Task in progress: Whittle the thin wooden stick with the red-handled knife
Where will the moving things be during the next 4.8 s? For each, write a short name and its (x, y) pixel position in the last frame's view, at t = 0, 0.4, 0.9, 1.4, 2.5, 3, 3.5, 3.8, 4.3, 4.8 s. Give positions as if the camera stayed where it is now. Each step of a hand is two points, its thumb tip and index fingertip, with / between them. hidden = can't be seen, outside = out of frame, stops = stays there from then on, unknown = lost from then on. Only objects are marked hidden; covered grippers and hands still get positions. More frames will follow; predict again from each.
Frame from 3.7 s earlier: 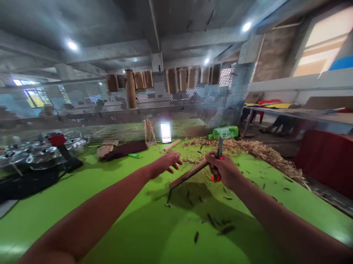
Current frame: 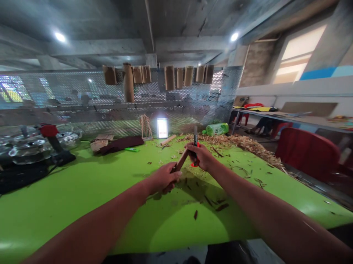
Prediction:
thin wooden stick: (177, 169) (167, 167) (167, 166) (177, 172) (174, 167) (170, 167) stops
red-handled knife: (195, 146) (192, 149) (179, 156) (200, 143) (201, 140) (183, 152) (201, 141) (185, 152) (187, 149) (180, 154)
left hand: (182, 173)/(181, 172) (175, 161)/(174, 164) (173, 160)/(171, 166) (182, 168)/(183, 168) (181, 163)/(182, 167) (179, 162)/(176, 160) (179, 164)/(178, 161) (173, 159)/(174, 163) (176, 162)/(177, 163) (175, 161)/(175, 164)
right hand: (186, 146)/(187, 149) (182, 148)/(185, 152) (183, 158)/(181, 159) (201, 147)/(200, 148) (201, 146)/(199, 146) (186, 154)/(185, 154) (203, 147)/(201, 146) (187, 154)/(185, 154) (189, 152)/(188, 152) (184, 156)/(182, 156)

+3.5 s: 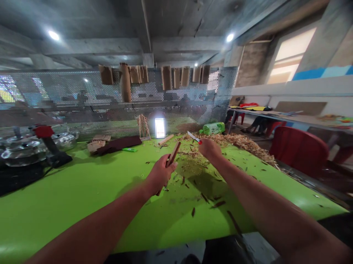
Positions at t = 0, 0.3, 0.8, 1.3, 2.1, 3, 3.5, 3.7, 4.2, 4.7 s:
red-handled knife: (198, 141) (182, 151) (185, 149) (178, 153) (185, 147) (181, 151) (186, 148) (186, 148) (214, 140) (190, 149)
left hand: (177, 163)/(175, 161) (171, 159)/(171, 162) (174, 161)/(174, 162) (173, 161)/(172, 163) (176, 162)/(177, 163) (175, 163)/(174, 165) (176, 163)/(176, 166) (176, 163)/(177, 166) (179, 166)/(179, 168) (178, 172)/(176, 173)
right hand: (200, 146)/(198, 146) (184, 153)/(182, 153) (187, 152)/(186, 152) (182, 155)/(180, 155) (187, 148)/(186, 149) (185, 153)/(182, 153) (190, 149)/(189, 150) (189, 150)/(189, 150) (211, 141)/(210, 142) (182, 148)/(180, 152)

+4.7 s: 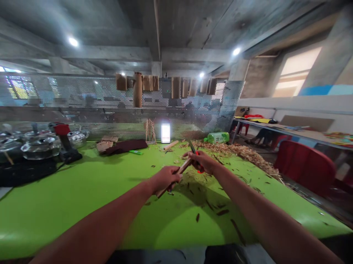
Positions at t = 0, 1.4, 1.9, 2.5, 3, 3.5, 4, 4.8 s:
thin wooden stick: (176, 176) (164, 156) (170, 159) (177, 162) (173, 161) (175, 163) (175, 175) (170, 165)
red-handled knife: (196, 155) (191, 157) (183, 157) (189, 152) (184, 157) (200, 149) (192, 155) (179, 162)
left hand: (183, 177)/(181, 178) (167, 159)/(167, 157) (175, 165)/(173, 162) (180, 167)/(179, 169) (178, 164)/(175, 167) (180, 166)/(179, 170) (184, 171)/(182, 171) (178, 161)/(173, 167)
right hand: (188, 154)/(185, 158) (182, 154)/(183, 159) (183, 160)/(182, 160) (191, 157)/(189, 157) (186, 159)/(185, 160) (199, 151)/(196, 150) (186, 157)/(182, 152) (183, 163)/(183, 165)

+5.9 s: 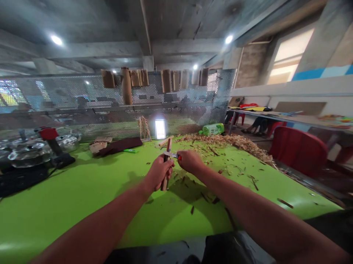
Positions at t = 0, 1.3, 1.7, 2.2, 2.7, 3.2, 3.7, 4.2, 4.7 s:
thin wooden stick: (167, 164) (168, 167) (167, 168) (167, 166) (168, 169) (174, 166) (168, 156) (170, 159) (169, 159)
red-handled knife: (176, 156) (180, 152) (188, 147) (178, 154) (195, 145) (194, 145) (177, 155) (182, 151) (194, 144)
left hand: (176, 160)/(171, 160) (175, 160)/(176, 158) (174, 160)/(175, 162) (174, 159)/(172, 164) (176, 161)/(174, 168) (181, 168)/(179, 169) (174, 160)/(170, 161) (175, 162)/(175, 162) (174, 162)/(174, 164)
right hand: (179, 158)/(178, 159) (182, 153)/(182, 155) (189, 148)/(187, 149) (180, 155)/(180, 157) (188, 142)/(187, 146) (186, 142)/(187, 146) (180, 159)/(178, 160) (185, 152)/(184, 153) (192, 148)/(190, 148)

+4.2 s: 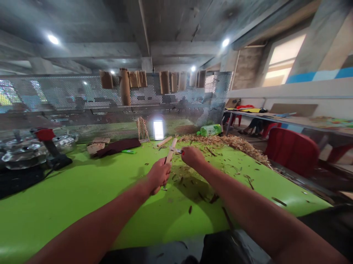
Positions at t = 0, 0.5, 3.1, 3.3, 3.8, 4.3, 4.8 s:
red-handled knife: (180, 152) (192, 145) (196, 142) (179, 154) (179, 153) (189, 146) (177, 155)
right hand: (183, 153)/(182, 154) (190, 149)/(188, 149) (196, 145)/(194, 146) (180, 156)/(179, 157) (181, 152)/(181, 154) (188, 149)/(186, 149) (177, 157)/(178, 159)

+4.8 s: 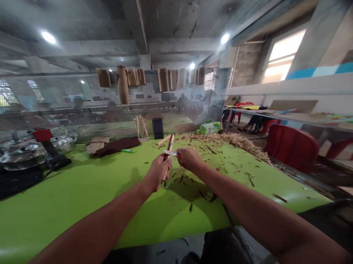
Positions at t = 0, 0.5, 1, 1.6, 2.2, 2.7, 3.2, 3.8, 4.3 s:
thin wooden stick: (167, 158) (167, 156) (168, 158) (166, 157) (172, 159) (167, 159) (170, 157) (173, 162) (166, 153)
red-handled knife: (176, 154) (189, 145) (178, 151) (175, 154) (199, 140) (177, 154) (184, 150) (193, 144) (179, 150)
left hand: (174, 158)/(171, 161) (174, 160)/(173, 155) (174, 162)/(175, 158) (173, 161)/(173, 158) (179, 163)/(179, 157) (174, 159)/(173, 162) (176, 160)/(177, 159) (178, 164)/(176, 168) (173, 159)/(170, 154)
right hand: (177, 156)/(178, 158) (189, 146)/(187, 147) (181, 152)/(181, 153) (178, 157)/(178, 159) (198, 144)/(197, 145) (179, 156)/(179, 157) unknown

